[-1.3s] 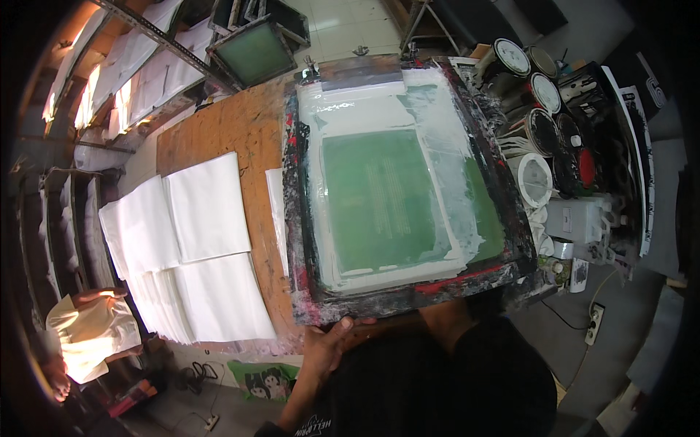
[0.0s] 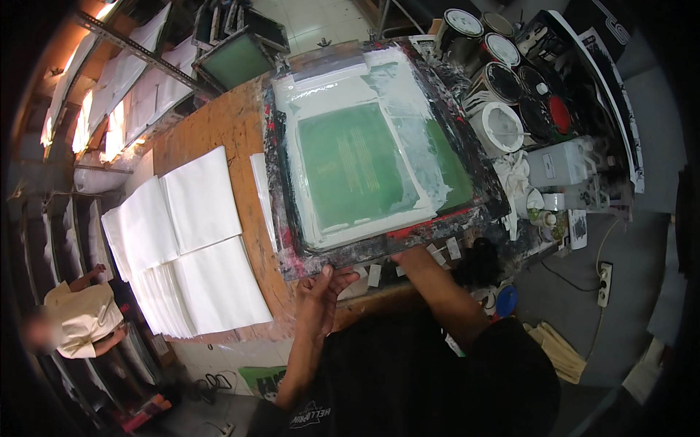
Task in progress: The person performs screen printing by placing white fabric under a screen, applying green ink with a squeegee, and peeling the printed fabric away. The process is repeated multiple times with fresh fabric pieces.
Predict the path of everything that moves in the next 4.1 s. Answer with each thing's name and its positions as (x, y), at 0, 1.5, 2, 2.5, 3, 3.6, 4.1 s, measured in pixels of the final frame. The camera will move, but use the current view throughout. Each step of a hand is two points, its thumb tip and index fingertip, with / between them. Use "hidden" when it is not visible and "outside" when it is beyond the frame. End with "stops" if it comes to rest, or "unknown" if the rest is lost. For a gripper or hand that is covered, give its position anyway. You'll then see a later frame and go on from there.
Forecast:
right hand: (411, 201)/(388, 193) (411, 175)/(390, 167) (402, 183)/(382, 175) (386, 189)/(367, 183) (397, 178)/(380, 172) (382, 207)/(362, 200) (396, 184)/(382, 171)

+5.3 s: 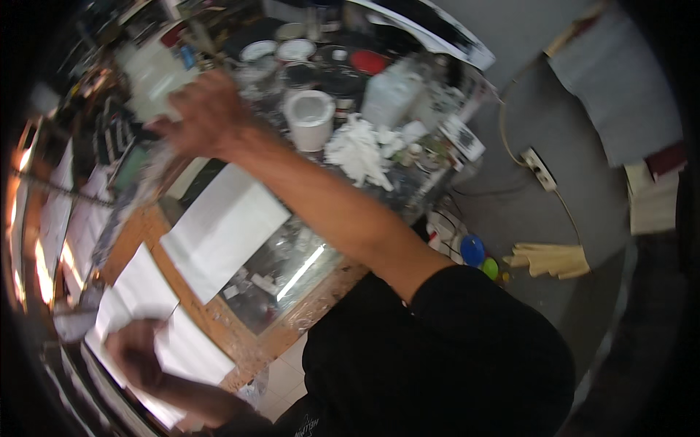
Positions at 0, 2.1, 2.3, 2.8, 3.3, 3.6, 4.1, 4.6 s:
screen printing frame with green mesh: (153, 169) (165, 155) (152, 161) (141, 163) (129, 147) (128, 147) (133, 147) (163, 172)
white fabric sheet: (225, 232) (225, 232) (225, 232) (224, 228) (227, 229) (233, 227) (236, 228) (191, 263)
left hand: (138, 355)/(152, 334) (374, 248)/(371, 241) (369, 247)/(364, 238) (279, 215)/(272, 217) (272, 231)/(253, 225) (280, 227)/(261, 218) (283, 229)/(259, 222) (253, 243)/(226, 236)
right hand: (154, 132)/(181, 111) (170, 146)/(178, 99) (169, 143)/(174, 94) (167, 131)/(168, 81) (147, 122)/(158, 70) (139, 114)/(147, 63) (146, 119)/(155, 67) (218, 166)/(194, 131)

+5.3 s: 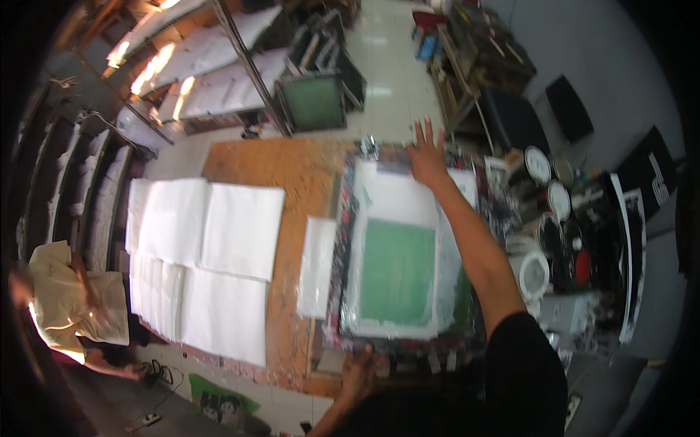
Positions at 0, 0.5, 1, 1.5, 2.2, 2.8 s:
wooden squeegee: (402, 164) (403, 166) (411, 217) (404, 244) (402, 307) (398, 369)
right hand: (415, 166)/(409, 147) (415, 178)/(405, 168) (431, 212)/(419, 196) (412, 231)/(398, 219) (402, 297)/(391, 280) (397, 344)/(392, 328)

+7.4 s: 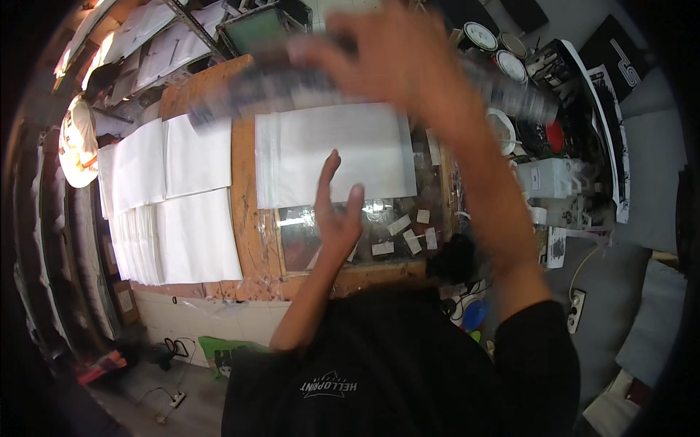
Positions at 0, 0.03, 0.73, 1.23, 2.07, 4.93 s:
screen printing frame with green mesh: (350, 71) (367, 84) (370, 126) (369, 124) (301, 64) hidden
wooden squeegee: hidden hidden (362, 198) (355, 102) (323, 41) hidden
left hand: (362, 188)/(331, 155) (354, 199)/(327, 165) (338, 226)/(340, 223) (338, 229)/(336, 230) (293, 146)/(295, 147) (392, 188)/(376, 163)
right hand: (310, 65)/(341, 44) (318, 97)/(346, 74) (371, 213)/(356, 196) (359, 114)/(346, 106) (344, 48)/(371, 43) unknown

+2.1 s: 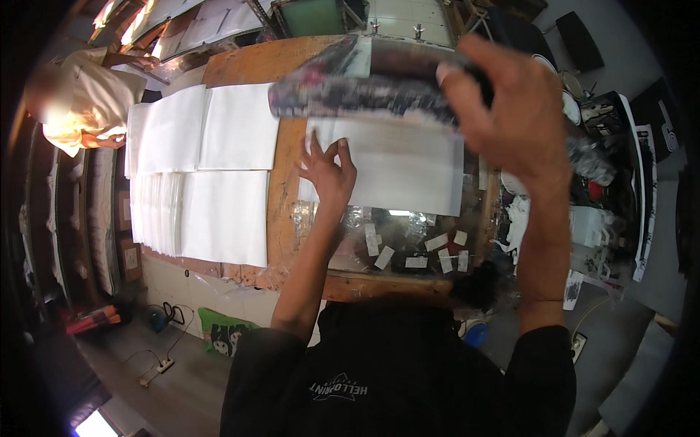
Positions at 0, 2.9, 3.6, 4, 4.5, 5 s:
screen printing frame with green mesh: (394, 79) hidden (418, 140) (415, 140) (417, 142) (430, 153)
wooden squeegee: (421, 61) hidden (411, 156) (410, 116) (399, 226) (407, 212)
white fabric sheet: hidden (381, 158) (319, 153) stops
left hand: (343, 150)/(344, 151) (431, 207)/(419, 180) (372, 233)/(377, 232) (369, 242)/(377, 237) (371, 239)/(375, 236) (370, 236)/(371, 234)

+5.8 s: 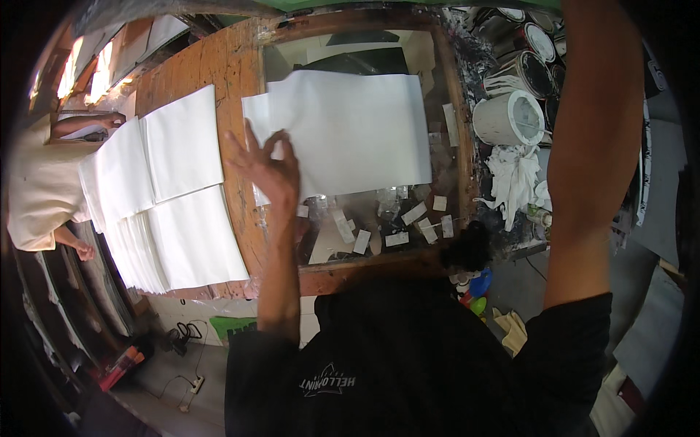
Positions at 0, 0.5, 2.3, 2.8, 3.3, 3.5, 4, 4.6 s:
screen printing frame with green mesh: (365, 50) outside hidden outside outside (360, 69) (370, 110) (367, 105)
wooden squeegee: hidden hidden hidden hidden hidden hidden (367, 179) (351, 107)
white fabric sheet: (341, 133) (105, 311) hidden hidden hidden hidden hidden hidden
left hand: (274, 139)/(272, 134) (303, 405)/(292, 308) (393, 176)/(385, 152) (402, 171)/(390, 149) (406, 169)/(394, 144) (385, 184)/(359, 151) (340, 214)/(345, 211) (342, 223)/(343, 220)

